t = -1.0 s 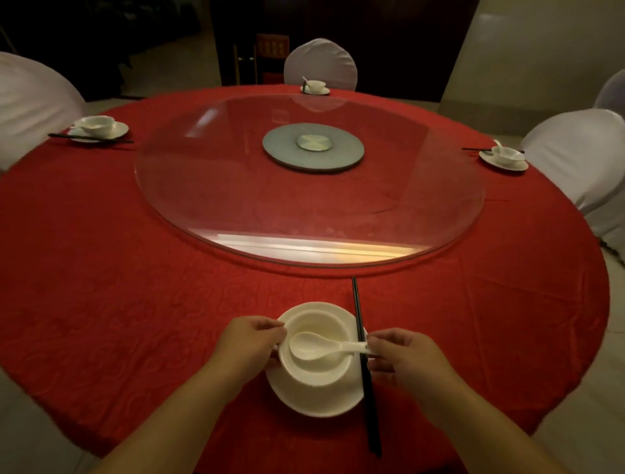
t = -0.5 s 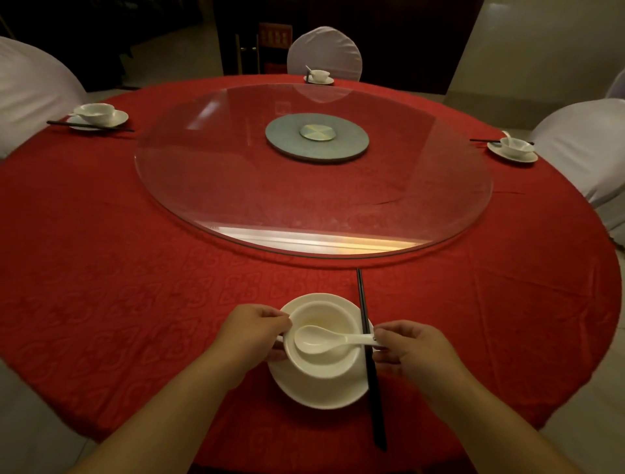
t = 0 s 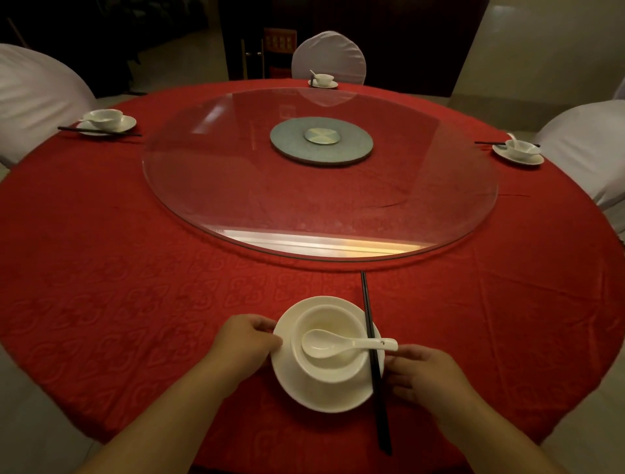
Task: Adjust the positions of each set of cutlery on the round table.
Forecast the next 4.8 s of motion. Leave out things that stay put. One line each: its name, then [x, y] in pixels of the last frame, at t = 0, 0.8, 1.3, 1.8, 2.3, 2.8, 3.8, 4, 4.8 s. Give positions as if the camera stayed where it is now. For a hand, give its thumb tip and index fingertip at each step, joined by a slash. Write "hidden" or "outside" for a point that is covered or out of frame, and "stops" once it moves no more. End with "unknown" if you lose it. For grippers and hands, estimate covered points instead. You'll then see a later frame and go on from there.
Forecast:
white plate with bowl, spoon and chopsticks: [327, 354] [321, 354] [321, 341] stops
left hand: [277, 341]/[283, 330] [268, 347]/[276, 332] [259, 329]/[257, 328] [20, 286]/outside outside outside [8, 31]/[16, 33] [41, 54]/[48, 57] [114, 111]/[118, 115]
right hand: [385, 361]/[379, 355] [378, 363]/[373, 358] [403, 350]/[392, 344] [225, 250]/[236, 262] outside outside [20, 54]/[21, 59] [33, 75]/[28, 77] [78, 122]/[83, 124]

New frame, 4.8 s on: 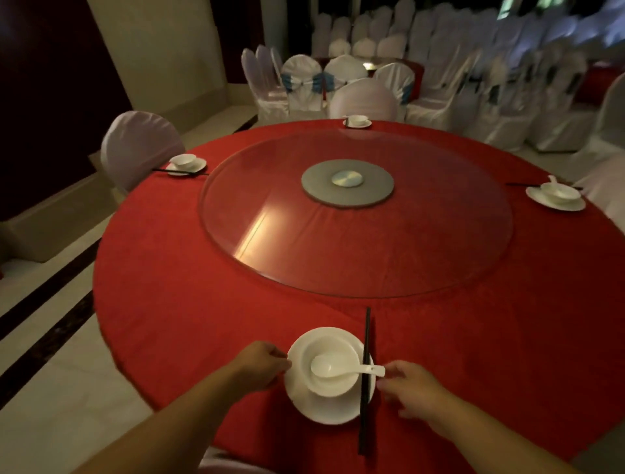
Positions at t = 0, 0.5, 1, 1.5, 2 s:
left hand: [285, 368]/[284, 370] [287, 369]/[293, 355] [286, 373]/[299, 354] [290, 372]/[301, 355] [295, 371]/[304, 353]

